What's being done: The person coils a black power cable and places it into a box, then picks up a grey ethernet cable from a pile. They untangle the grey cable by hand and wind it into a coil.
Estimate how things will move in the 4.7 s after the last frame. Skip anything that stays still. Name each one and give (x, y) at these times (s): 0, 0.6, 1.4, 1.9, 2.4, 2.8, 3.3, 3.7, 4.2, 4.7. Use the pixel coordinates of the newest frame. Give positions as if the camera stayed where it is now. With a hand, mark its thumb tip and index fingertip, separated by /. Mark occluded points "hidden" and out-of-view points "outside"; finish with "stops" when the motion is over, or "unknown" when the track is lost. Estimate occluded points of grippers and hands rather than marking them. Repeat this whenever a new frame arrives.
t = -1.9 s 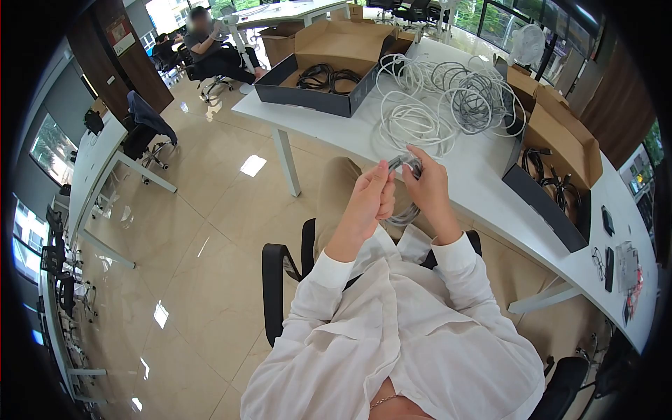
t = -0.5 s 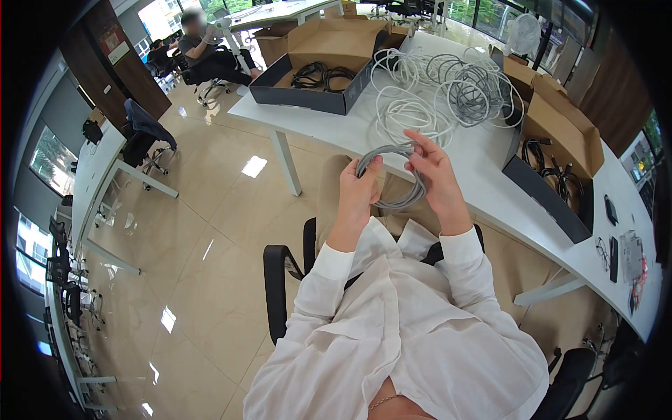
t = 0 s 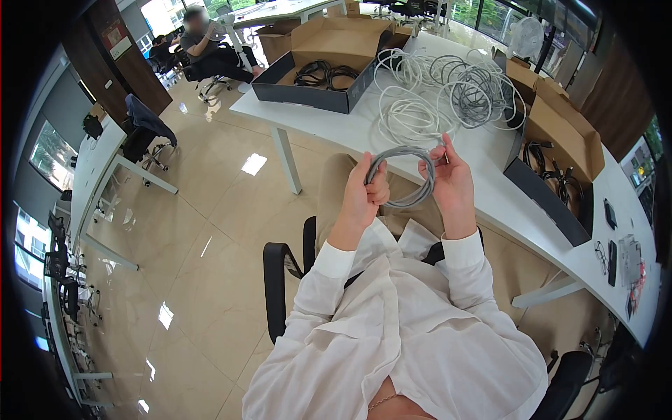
small coiled grey ethernet cable: (400, 176) (405, 191) (407, 195) (400, 187) (399, 185) (397, 189) (404, 194) (404, 201) stops
left hand: (361, 151)/(380, 171) (384, 158)/(388, 176) (392, 166)/(400, 170) (388, 168)/(385, 159) (382, 160)/(390, 149) (380, 164)/(391, 151) (383, 165)/(395, 157) (393, 177)/(398, 166) (391, 181)/(398, 167) (384, 184)/(392, 159)
right hand: (450, 145)/(441, 135) (416, 171)/(405, 153) (417, 175)/(416, 167) (415, 170)/(414, 155) (409, 165)/(405, 147) (418, 159)/(404, 153) (406, 172)/(408, 164) (404, 175)/(414, 166) (403, 196)/(401, 179) (399, 181)/(392, 168)

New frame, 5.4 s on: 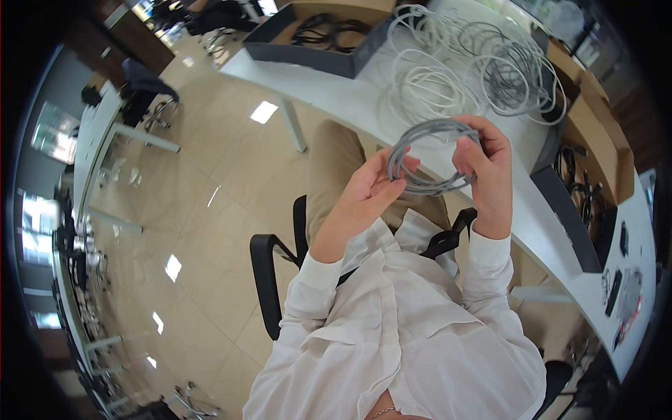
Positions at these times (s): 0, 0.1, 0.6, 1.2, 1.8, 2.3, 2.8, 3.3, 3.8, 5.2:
small coiled grey ethernet cable: (434, 157) (451, 139) (502, 125) (584, 67) (572, 87) (560, 89) (582, 90) stops
tangled white cable: (441, 34) (441, 34) (441, 34) (441, 34) (441, 34) (441, 34) (441, 34) (457, 37) (440, 52) (474, 43)
open black cardboard box: (559, 68) (559, 68) (559, 68) (559, 68) (559, 68) (559, 68) (567, 74) (572, 77) (577, 74) (583, 99)
left hand: (402, 184)/(407, 147) (412, 175)/(419, 153) (453, 119)/(458, 125) (473, 126)/(484, 119) (469, 133)/(480, 126) (470, 132)/(481, 124) (471, 137)/(483, 131) (534, 27)/(537, 30) (531, 71)/(529, 73) outside/(494, 11)
right hand: (457, 143)/(453, 124) (463, 127)/(463, 113) (510, 152)/(507, 143) (602, 81)/(604, 83) (581, 80)/(584, 82) (572, 91)/(575, 97) (550, 84)/(554, 92) (560, 80)/(563, 88) (564, 76)/(566, 83) (567, 92)/(570, 99)

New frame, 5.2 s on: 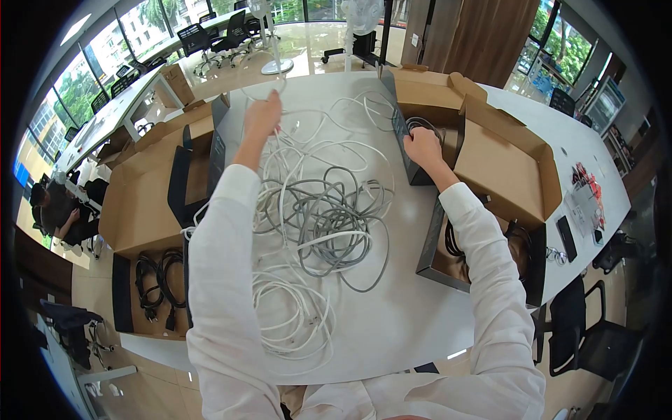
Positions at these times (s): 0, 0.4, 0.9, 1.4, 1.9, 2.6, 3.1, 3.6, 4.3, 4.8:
tangled white cable: (279, 163) (265, 164) (252, 192) stops
open black cardboard box: (428, 126) (441, 122) (430, 110) (407, 115) stops
left hand: (275, 92)/(275, 115) (220, 103)/(235, 113) (305, 129)/(298, 112) (346, 236)/(351, 207) (284, 286)/(274, 264) (265, 274)/(264, 261) (259, 277)/(258, 270) (256, 277)/(258, 271) (236, 280)/(238, 274) (300, 262)/(300, 249)
right hand: (406, 137)/(414, 140) (413, 126)/(419, 126) (389, 132)/(391, 131) (395, 181)/(401, 166) (325, 317)/(312, 311) (305, 304)/(292, 280) (303, 309)/(295, 298) (313, 315)/(305, 308) (337, 292)/(339, 272) (337, 290)/(340, 273)

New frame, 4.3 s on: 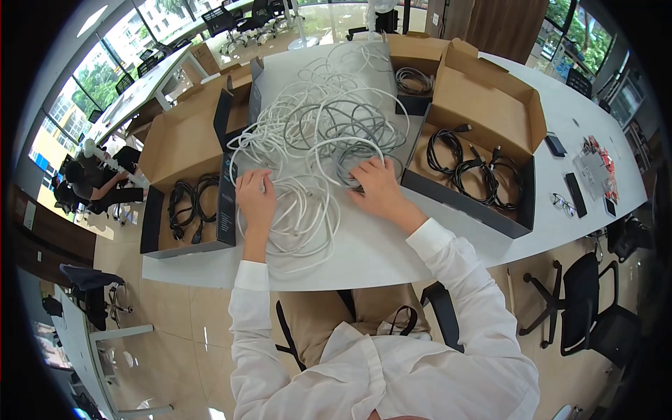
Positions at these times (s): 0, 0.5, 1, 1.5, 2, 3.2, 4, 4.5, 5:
long tangled grey ethernet cable: (355, 145) (348, 146) (347, 157) (353, 154) (355, 118) (360, 88) (336, 101) (283, 95) (298, 106)
tangled white cable: (286, 126) (285, 127) (280, 133) (268, 142) (265, 139) (214, 130) stops
left hand: (266, 180)/(269, 173) (322, 167)/(323, 157) (262, 151)/(270, 149) (224, 153)/(241, 169) (242, 148)/(254, 156) (288, 110)/(291, 97) (281, 94)/(282, 95) (188, 108)/(207, 103) (221, 110)/(233, 106)
right hand: (353, 193)/(355, 175) (352, 178)/(354, 161) (357, 175)/(355, 157) (363, 143)/(384, 123) (362, 94)/(375, 58) (393, 66)/(393, 55) (374, 71)/(371, 73) (449, 57)/(436, 54) (331, 106)/(323, 96)

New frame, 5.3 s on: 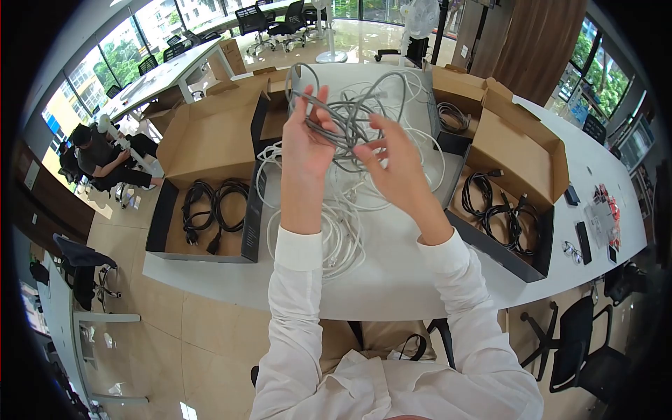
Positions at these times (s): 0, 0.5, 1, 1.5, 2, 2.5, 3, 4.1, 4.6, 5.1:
long tangled grey ethernet cable: (350, 124) (377, 138) (387, 142) (398, 157) (385, 157) (379, 141) (374, 133) (342, 140) (358, 152) (357, 145)
left hand: (296, 97)/(309, 89) (345, 98)/(359, 91) (377, 128)/(381, 104) (395, 148)/(400, 113) (380, 129)/(379, 107) (363, 112)/(357, 105) (336, 106)/(335, 112) (244, 108)/(278, 99) (277, 101)/(325, 104) (275, 96)/(316, 95)
right hand: (363, 146)/(372, 125) (396, 123)/(408, 107) (409, 123)/(420, 97) (414, 127)/(434, 95) (400, 151)/(412, 122) (410, 159)/(402, 135) (403, 162)/(403, 154) (437, 140)/(431, 139) (419, 133)/(425, 118) (398, 146)/(391, 155)

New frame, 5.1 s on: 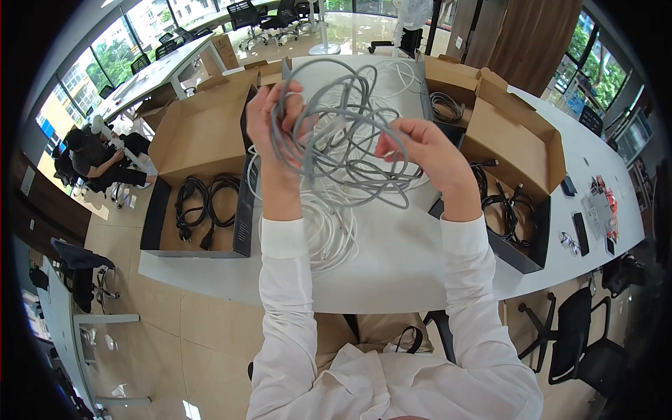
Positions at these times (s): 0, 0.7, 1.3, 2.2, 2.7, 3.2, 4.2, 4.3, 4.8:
long tangled grey ethernet cable: (344, 134) (417, 134) (379, 116) (412, 138) (388, 142) (365, 134) (378, 150) (372, 144) (364, 136)
left hand: (260, 88)/(301, 86) (402, 137)/(372, 119) (268, 104)/(266, 95) (409, 164)/(394, 131) (337, 129)/(346, 110) (308, 102)/(294, 91) (360, 144)/(357, 130) (356, 138)/(345, 127) (352, 129)/(326, 105)
right hand: (387, 134)/(380, 144) (433, 97)/(423, 100) (443, 98)/(441, 108) (471, 98)/(460, 84) (487, 106)/(466, 90) (477, 100)/(460, 83) (459, 115)/(436, 107) (452, 120)/(432, 112) (425, 125)/(412, 115)

